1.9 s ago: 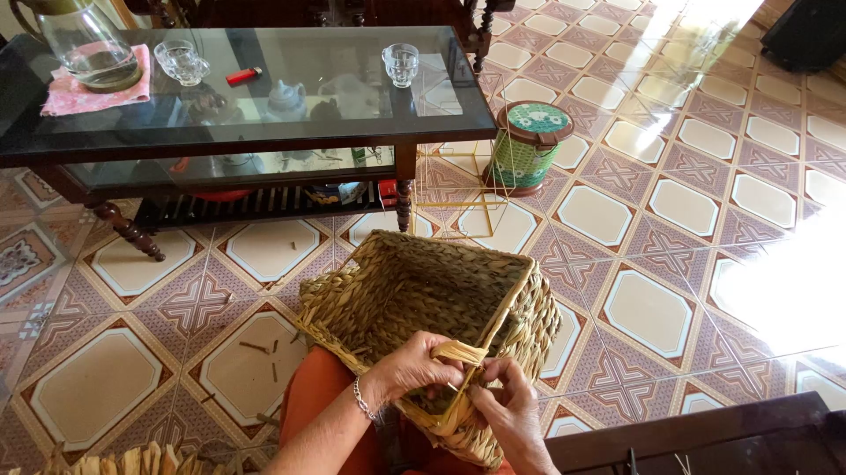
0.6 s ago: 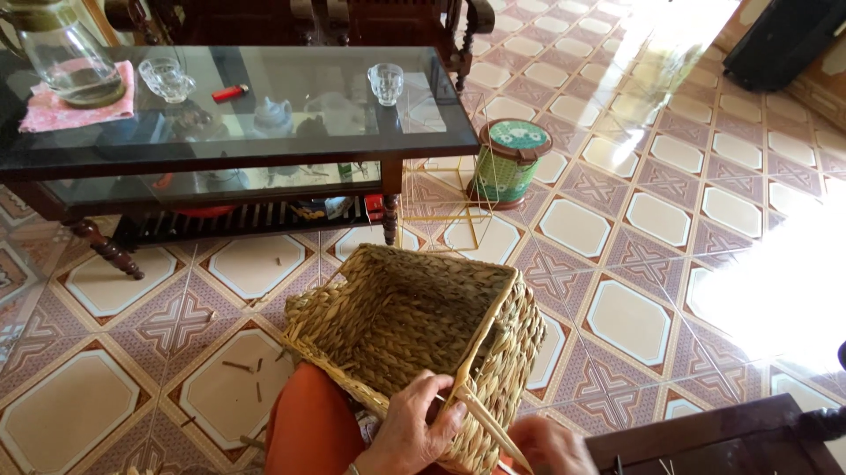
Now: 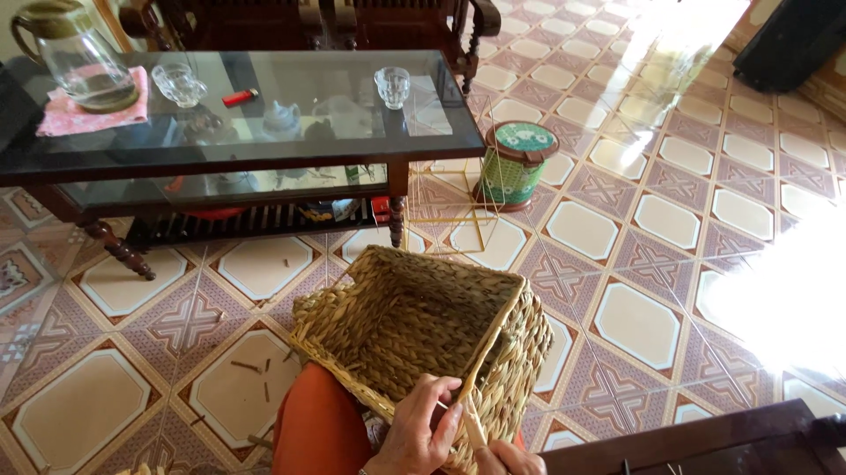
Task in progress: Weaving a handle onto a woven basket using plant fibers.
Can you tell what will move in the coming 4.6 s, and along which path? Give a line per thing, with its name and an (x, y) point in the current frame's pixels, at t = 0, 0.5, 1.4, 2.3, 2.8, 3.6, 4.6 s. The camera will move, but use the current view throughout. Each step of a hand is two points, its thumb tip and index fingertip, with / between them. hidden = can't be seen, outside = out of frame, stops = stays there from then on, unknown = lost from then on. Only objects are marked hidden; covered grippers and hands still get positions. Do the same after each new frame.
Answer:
dried plant fiber strip: (475, 426) (420, 373) (447, 383) (453, 388) (474, 437) (467, 424) (424, 400)
left hand: (459, 408)/(455, 381) (427, 373)/(417, 344) (442, 382)/(448, 375) (453, 397)/(456, 381) (449, 419)/(457, 390) (453, 418)/(443, 420) (437, 407)/(443, 416)
right hand: (476, 448)/(489, 455) (480, 395)/(487, 383) (469, 404)/(486, 399) (469, 415)/(476, 404) (503, 453)/(498, 457) (469, 444)/(474, 458) (480, 420)/(482, 419)

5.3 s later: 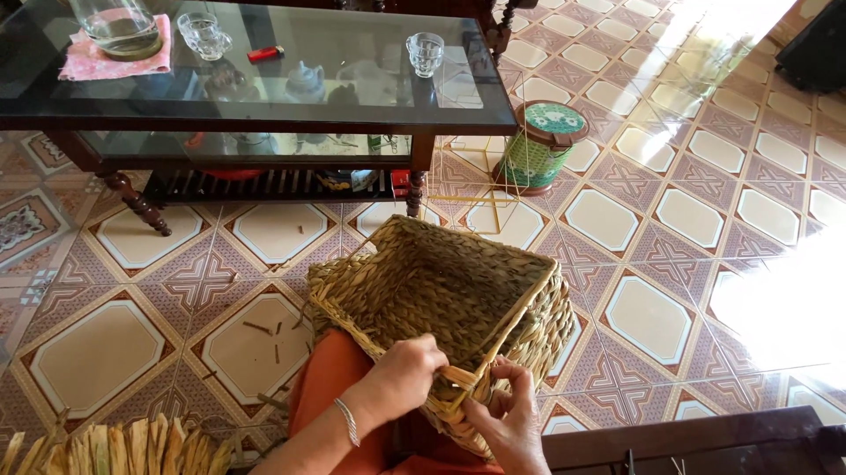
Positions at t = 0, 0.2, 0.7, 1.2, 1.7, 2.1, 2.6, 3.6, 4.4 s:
dried plant fiber strip: (456, 375) (458, 375) (465, 380) (466, 381) (466, 381) (466, 382) (463, 383) (463, 384) (472, 426)
left hand: (435, 369)/(441, 368) (446, 375)/(451, 368) (461, 393)/(457, 381) (462, 394)/(462, 374) (456, 390)/(464, 371) (456, 392)/(467, 372) (456, 397)/(466, 373) (456, 397)/(462, 389) (452, 405)/(458, 401)
right hand: (470, 401)/(493, 376) (469, 403)/(495, 375) (474, 402)/(484, 395) (473, 415)/(478, 394) (472, 410)/(474, 408) (470, 418)/(471, 407) (472, 414)/(472, 404) (466, 418)/(471, 400) (496, 455)/(493, 455)

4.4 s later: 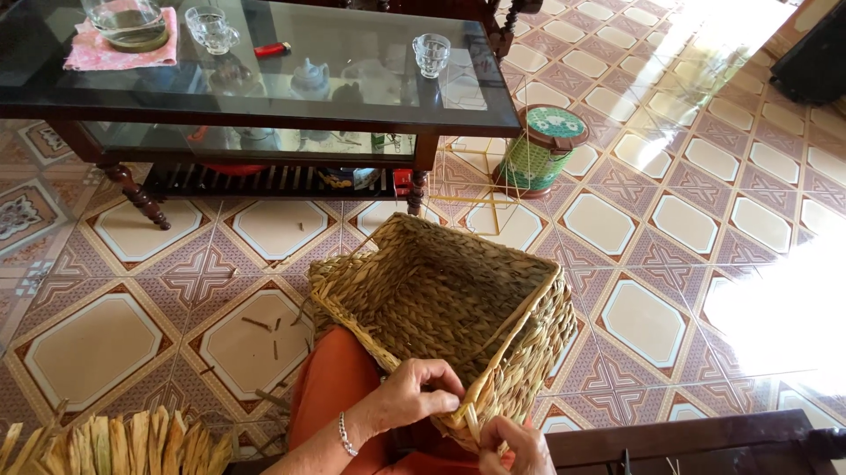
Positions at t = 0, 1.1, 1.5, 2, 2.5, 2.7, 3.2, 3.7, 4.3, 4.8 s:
dried plant fiber strip: (472, 421) (465, 419) (457, 393) (464, 393) (461, 388) (462, 393) (464, 396) (463, 415) (465, 413) hidden
left hand: (454, 400)/(459, 396) (458, 426)/(460, 399) (450, 388)/(456, 379) (436, 394)/(440, 382) (454, 389)/(458, 380) (456, 393)/(458, 385) (451, 401)/(460, 396) (463, 409)/(453, 403) (466, 418)/(457, 402) (453, 412)/(447, 404)
right hand: (496, 450)/(492, 450) (456, 431)/(467, 449) (476, 403)/(487, 403) (469, 403)/(489, 405) (469, 403)/(490, 410) (470, 404)/(492, 412) (471, 416)/(475, 405) (467, 440)/(479, 438) (466, 437)/(470, 442) (453, 429)/(467, 443)

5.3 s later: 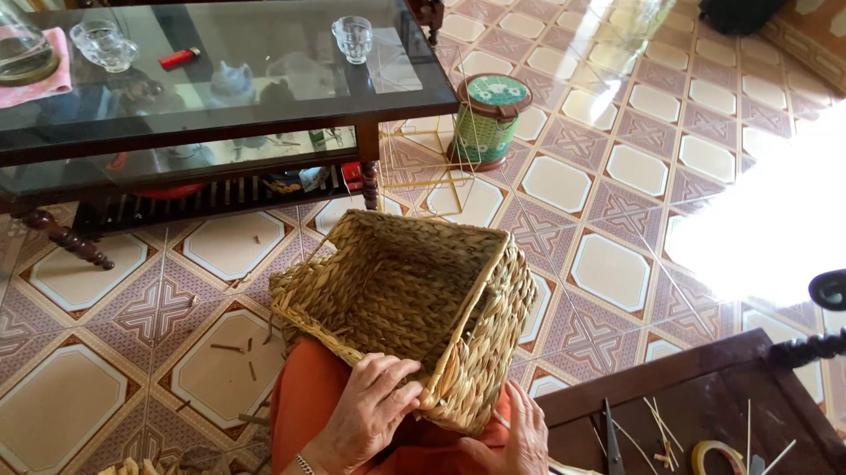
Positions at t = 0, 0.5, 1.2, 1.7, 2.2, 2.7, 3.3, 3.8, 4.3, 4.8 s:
rectangular woven basket: (404, 311) (402, 306) (410, 314) (385, 311) (386, 311) (383, 318) stops
long dried plant fiber strip: (568, 468) (568, 468) (568, 468) (500, 415) (480, 347) (471, 352) (472, 344) (492, 347) (501, 353) (481, 383)
left hand: (420, 400)/(416, 384) (436, 392)/(425, 384) (487, 332)/(476, 336) (475, 334)/(470, 333) (467, 350)/(464, 348) (462, 349)/(468, 349) (463, 341)/(466, 342) (440, 346)/(440, 347) (465, 359)/(463, 327) (462, 338)/(465, 334)
right hand: (466, 441)/(513, 381) (461, 429)/(507, 375) (507, 389)/(525, 374) (504, 425)/(505, 417) (493, 348)/(490, 354) (478, 351)/(479, 355) (478, 344)/(480, 351) (506, 357)/(519, 354) (510, 372)/(521, 372) (480, 337)/(489, 345)

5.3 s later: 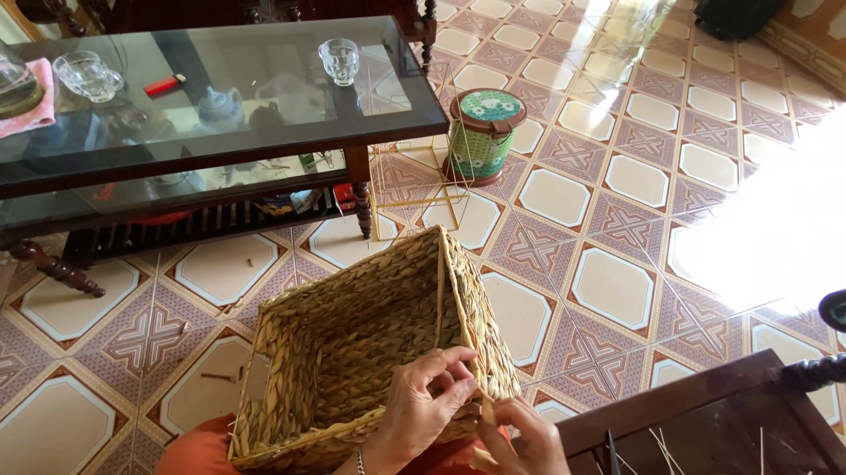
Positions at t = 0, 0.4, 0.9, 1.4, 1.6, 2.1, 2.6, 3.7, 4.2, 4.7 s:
rectangular woven basket: (370, 352) (373, 354) (373, 351) (368, 343) (373, 329) (390, 311) (394, 309) (387, 313) stops
long dried plant fiber strip: (485, 406) (496, 411) (434, 424) (419, 344) (418, 317) (370, 247) (341, 221) (365, 243) (381, 244) (396, 225)
left hand: (473, 383)/(475, 356) (477, 386)/(465, 387) (467, 388)/(470, 374) (394, 314)/(414, 325) (396, 285)/(421, 294) (357, 235)/(373, 236) (313, 205)/(298, 198) (439, 275)/(440, 279) (473, 319)/(469, 306) (479, 320)/(477, 304)
right hand: (480, 427)/(486, 422) (507, 438)/(513, 442) (477, 420)/(488, 417) (487, 362)/(488, 357) (490, 337)/(489, 335) (497, 325)/(502, 317) (484, 333)/(500, 321) stops

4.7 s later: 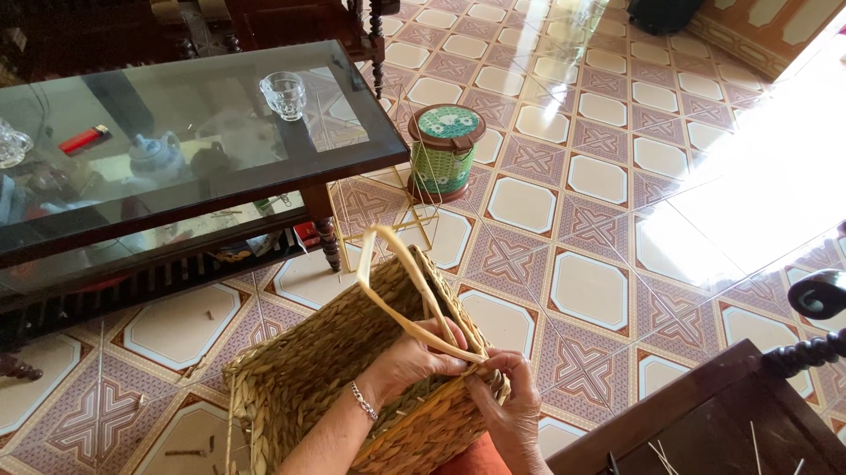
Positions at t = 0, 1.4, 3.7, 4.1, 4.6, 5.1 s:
long dried plant fiber strip: (365, 274) (337, 304) (494, 429) (499, 391) (514, 388) (468, 397)
left hand: (465, 368)/(461, 350) (465, 365)/(465, 363) (472, 367)/(470, 363) (470, 365)/(464, 362) (477, 374)/(481, 352) (462, 337)/(462, 344)

